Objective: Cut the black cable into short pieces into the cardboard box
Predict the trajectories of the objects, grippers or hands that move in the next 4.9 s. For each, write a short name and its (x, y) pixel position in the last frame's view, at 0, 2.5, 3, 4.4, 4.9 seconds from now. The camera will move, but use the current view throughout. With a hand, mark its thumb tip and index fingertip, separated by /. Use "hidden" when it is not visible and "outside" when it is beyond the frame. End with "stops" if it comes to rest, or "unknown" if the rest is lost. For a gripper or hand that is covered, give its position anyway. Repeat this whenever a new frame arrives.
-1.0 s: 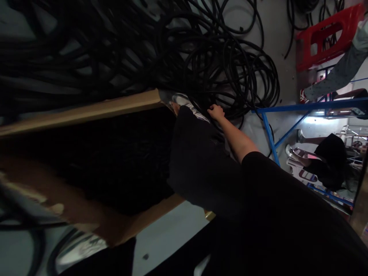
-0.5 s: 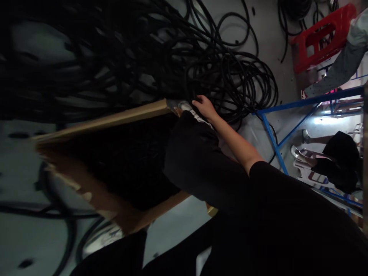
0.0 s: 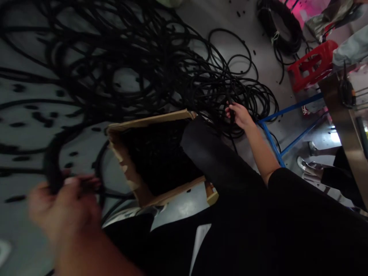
long black cable: (57, 180) (183, 149) (200, 158) (123, 169) (120, 164)
left hand: (92, 170)/(67, 176) (192, 164)/(193, 161) (208, 152)/(203, 153) (104, 149)/(98, 154) (105, 151)/(99, 151)
right hand: (226, 104)/(226, 104) (255, 160)/(257, 161) (288, 122)/(290, 128) (203, 228)/(200, 218) (210, 230)/(205, 222)

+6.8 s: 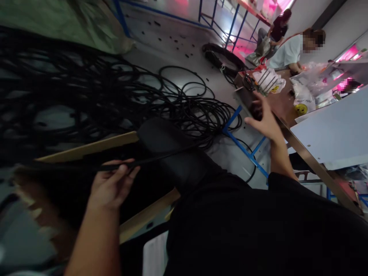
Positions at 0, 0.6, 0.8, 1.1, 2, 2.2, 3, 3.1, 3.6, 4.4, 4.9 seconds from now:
long black cable: (118, 166) (126, 161) (127, 164) (124, 165) (128, 163) (132, 163) (131, 161) (131, 162) (128, 162) stops
black smartphone: (257, 110) (181, 146) (186, 161) (195, 157) (184, 165) (185, 164) (192, 158) (193, 158) (192, 159) (194, 159) (195, 158)
left hand: (136, 166)/(119, 164) (135, 155)/(125, 159) (137, 156)/(125, 160) (134, 163)/(129, 160) (137, 162)/(132, 159) (141, 161)/(136, 160) (140, 157)/(131, 161) (140, 158)/(132, 160) (136, 158)/(129, 161) stops
right hand: (239, 122)/(246, 96) (189, 159)/(182, 138) (201, 161)/(178, 153) (200, 166)/(185, 177) (188, 179)/(182, 153) (192, 177)/(187, 156) (196, 175)/(194, 155) (198, 175)/(194, 155) (198, 171)/(195, 155) (198, 164)/(196, 154) (199, 162)/(197, 153)

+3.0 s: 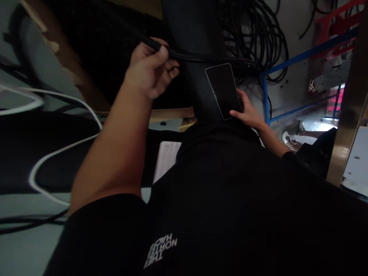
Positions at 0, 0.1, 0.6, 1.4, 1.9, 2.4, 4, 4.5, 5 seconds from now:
black smartphone: (223, 90) (223, 91) (222, 92) (224, 93) (225, 93) (226, 94) outside hidden hidden
left hand: (169, 49)/(158, 47) (169, 50)/(159, 47) (165, 46)/(155, 45) (164, 45)/(156, 45) (165, 45)/(156, 45) (166, 48)/(157, 45) (179, 65)/(163, 51) (175, 56)/(163, 48) (175, 52)/(156, 48)
right hand: (222, 113)/(225, 88) (222, 114)/(224, 89) (225, 111)/(225, 90) (227, 101)/(227, 88) (229, 101)/(227, 89) (219, 109)/(232, 88) (353, 100)/outside outside outside

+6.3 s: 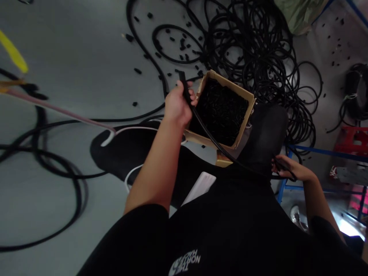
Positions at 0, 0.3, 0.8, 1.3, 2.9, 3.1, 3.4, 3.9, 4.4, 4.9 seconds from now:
long black cable: (187, 96) (201, 97) (212, 111) (210, 118) (209, 118) (211, 118) (211, 120) (211, 155) stops
black-handled scissors: (280, 165) (251, 118) (228, 112) (227, 122) (227, 122) (226, 117) (226, 109) (228, 150) (229, 146) (226, 147)
left hand: (182, 70)/(188, 85) (205, 86)/(205, 90) (223, 112)/(211, 107) (220, 119)/(212, 116) (214, 116)/(213, 116) (217, 112)/(213, 115) (218, 114)/(213, 117) (212, 158)/(209, 158) stops
right hand: (276, 174)/(274, 161) (248, 131)/(246, 120) (216, 116)/(223, 116) (226, 129)/(228, 125) (219, 124)/(222, 125) unknown

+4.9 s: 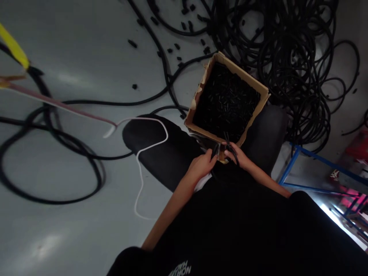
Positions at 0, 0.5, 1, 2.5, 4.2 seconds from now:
long black cable: (214, 153) (215, 161) (213, 163) (199, 150) (197, 135)
black-handled scissors: (230, 148) (228, 157) (224, 161) (223, 149) (242, 150)
left hand: (216, 155)/(213, 158) (216, 164)/(214, 168) (212, 166)/(212, 169) (207, 150)/(204, 152) (193, 119)/(205, 129)
right hand: (219, 152)/(221, 145) (219, 162)/(220, 158) (217, 168)/(216, 163) (214, 155)/(215, 147) (235, 156)/(235, 144)

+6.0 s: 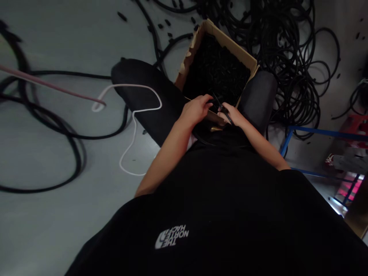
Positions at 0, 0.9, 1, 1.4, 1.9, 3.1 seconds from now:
long black cable: (207, 103) (202, 94) (200, 92) (181, 82) (194, 94) (192, 93)
black-handled scissors: hidden (224, 109) (225, 106) (229, 110) (204, 97) (214, 99)
left hand: (210, 106)/(214, 101) (206, 101)/(206, 100) (205, 96)/(206, 95) (178, 72)/(181, 78) (212, 91)/(199, 93) (195, 79)/(198, 87)

